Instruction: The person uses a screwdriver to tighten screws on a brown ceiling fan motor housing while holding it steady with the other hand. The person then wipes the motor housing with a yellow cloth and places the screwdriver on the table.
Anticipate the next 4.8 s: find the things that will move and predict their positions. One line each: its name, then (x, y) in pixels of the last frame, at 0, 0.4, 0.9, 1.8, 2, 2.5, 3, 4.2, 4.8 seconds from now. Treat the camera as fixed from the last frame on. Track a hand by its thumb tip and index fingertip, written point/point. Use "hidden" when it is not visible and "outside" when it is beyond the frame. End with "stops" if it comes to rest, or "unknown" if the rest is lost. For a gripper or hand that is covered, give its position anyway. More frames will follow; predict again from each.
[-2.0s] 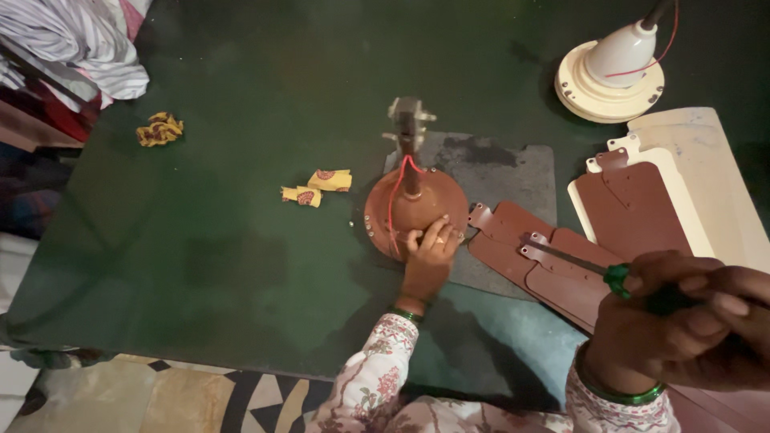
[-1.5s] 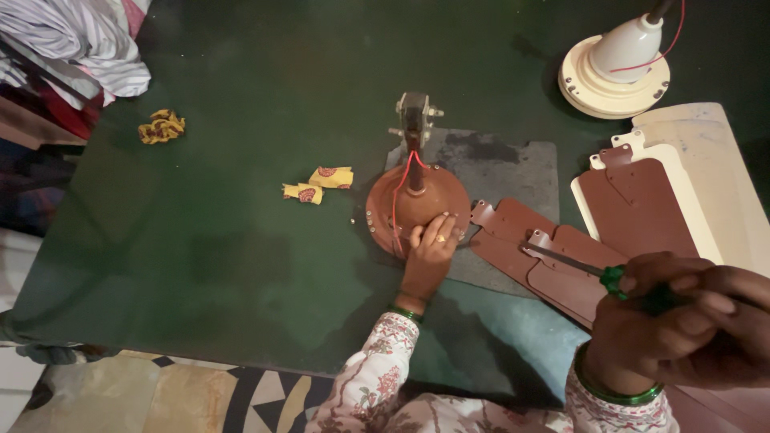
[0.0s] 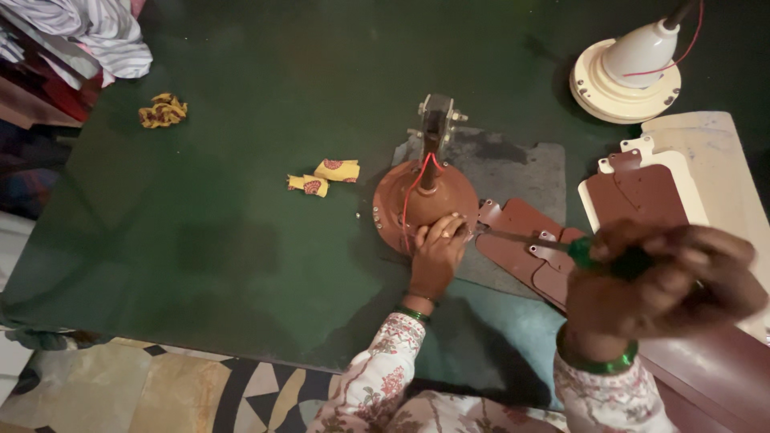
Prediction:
green-handled screwdriver: (575, 249) (561, 236) (547, 233) (533, 233) (530, 228) (511, 193) (517, 199) (517, 184) (526, 193)
right hand: (674, 265)/(668, 248) (658, 227)/(657, 221) (631, 243)/(649, 222) (609, 240)/(627, 219) (596, 229)/(615, 205) (569, 170)/(571, 136) (544, 135)/(568, 141) (579, 138)/(564, 119) (544, 137)/(571, 132)

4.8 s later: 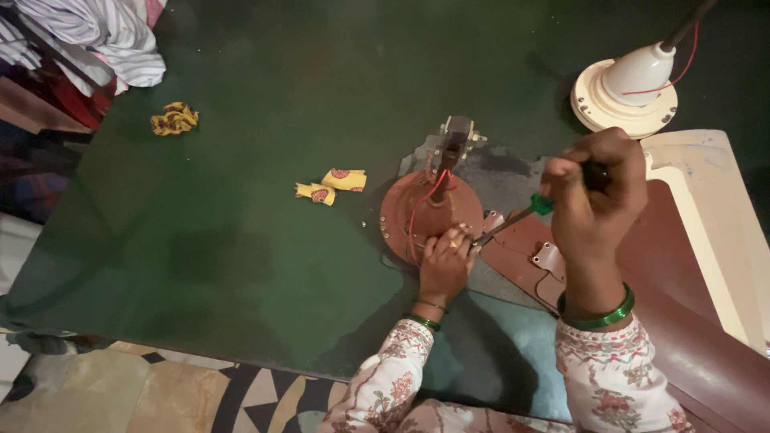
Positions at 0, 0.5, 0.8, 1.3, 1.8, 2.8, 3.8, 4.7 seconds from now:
green-handled screwdriver: (538, 206) (533, 213) (537, 212) (529, 216) (525, 204) (523, 207) (518, 224) (537, 231)
right hand: (555, 152)/(581, 148) (537, 170)/(593, 163) (557, 153)/(574, 162) (532, 192)/(576, 168) (553, 166)/(558, 152) (551, 194)/(562, 155) (544, 222)/(565, 179) (601, 218)/(596, 205)

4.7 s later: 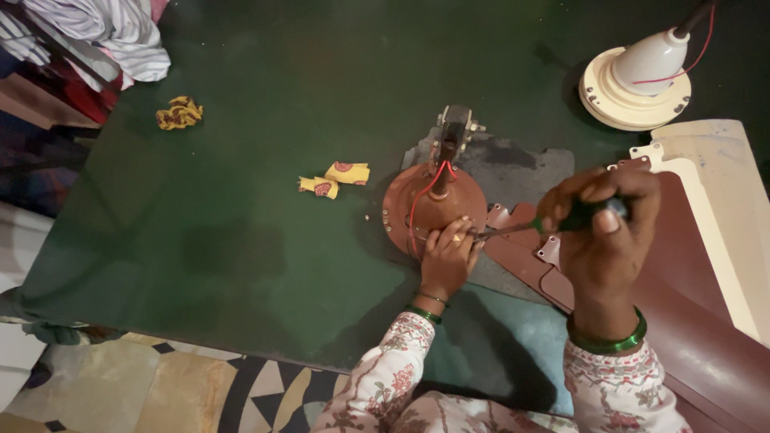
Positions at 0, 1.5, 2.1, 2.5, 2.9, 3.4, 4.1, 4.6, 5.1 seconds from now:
green-handled screwdriver: (539, 224) (535, 207) (519, 209) (533, 211) (544, 219) (554, 226) (549, 228) (572, 234) (572, 233)
left hand: (481, 243)/(473, 230) (481, 244)/(475, 231) (480, 246)/(474, 232) (481, 243)/(476, 228) (446, 259)/(445, 243) (374, 227)/(369, 213) (406, 258)/(404, 250) (475, 265)/(488, 249) (454, 253)/(461, 237)
right hand: (604, 210)/(600, 197) (598, 184)/(590, 164) (525, 187)/(578, 166) (552, 171)/(584, 172) (583, 178)/(611, 187) (581, 210)/(612, 192) (576, 212)/(629, 212) (603, 215)/(659, 219) (604, 225)/(663, 221)

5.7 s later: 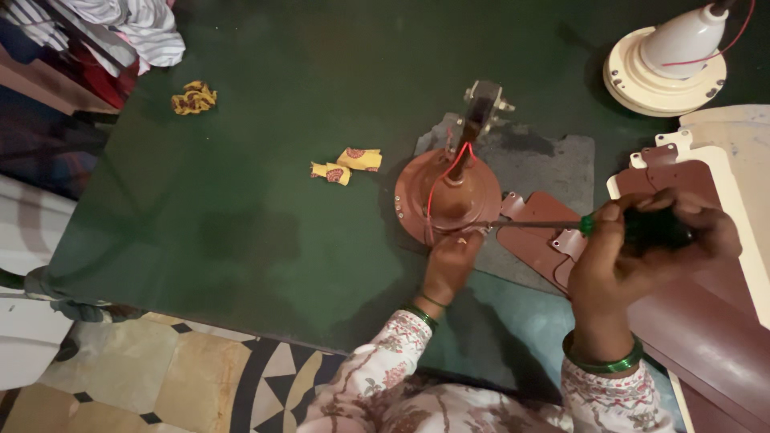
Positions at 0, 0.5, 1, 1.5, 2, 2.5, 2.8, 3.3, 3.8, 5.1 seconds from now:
green-handled screwdriver: (585, 225) (580, 235) (612, 234) (590, 235) (583, 232) (579, 225) (537, 221) (524, 224) (522, 209) (518, 207)
right hand: (618, 216)/(680, 214) (612, 226)/(667, 230) (741, 237)/(695, 234) (705, 235)/(695, 219) (685, 213)/(704, 203) (645, 207)/(683, 203) (572, 219)/(605, 180) (541, 187)/(596, 179) (560, 186)/(600, 166) (542, 182)/(545, 163)

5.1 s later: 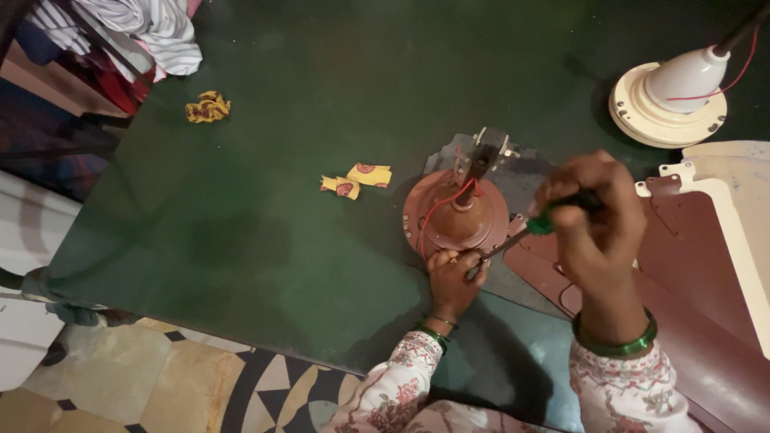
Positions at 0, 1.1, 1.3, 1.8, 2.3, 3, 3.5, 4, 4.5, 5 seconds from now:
green-handled screwdriver: (535, 226) (543, 231) (549, 248) (542, 235) (552, 240) (543, 246) (548, 235) (548, 246) (544, 240) (558, 244)
right hand: (561, 203)/(564, 185) (586, 219)/(610, 186) (576, 228)/(639, 211) (592, 224)/(587, 186) (569, 208)/(611, 202) (568, 222)/(673, 213) (605, 226)/(613, 187) (575, 212)/(636, 215) (598, 244)/(613, 211) (603, 236)/(633, 219)

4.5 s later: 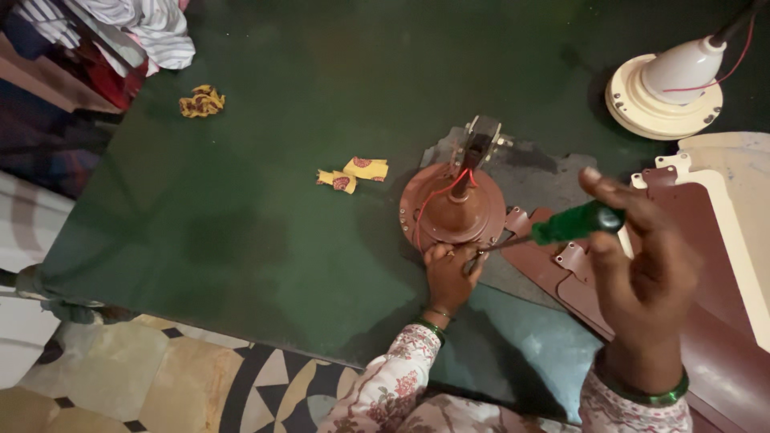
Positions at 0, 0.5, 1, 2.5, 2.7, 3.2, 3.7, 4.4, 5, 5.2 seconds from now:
green-handled screwdriver: (539, 233) (554, 237) (536, 227) (561, 229) (597, 222) (752, 252) (637, 291) (516, 295) (506, 283) (503, 281)
left hand: (484, 257)/(479, 246) (484, 256)/(479, 246) (485, 257)/(479, 244) (482, 259)/(479, 242) (481, 257)/(473, 237) (482, 306)/(466, 273) (455, 303)/(450, 273) (473, 288)/(464, 264) (461, 272)/(462, 250) (434, 254)/(426, 237)
right hand: (593, 238)/(608, 204) (599, 229)/(629, 211) (536, 219)/(586, 187) (619, 183)/(630, 187) (690, 163)/(695, 181) (677, 270)/(708, 283) (526, 313)/(551, 324) (474, 335)/(467, 330) (467, 331)/(458, 315) (444, 331)/(448, 316)

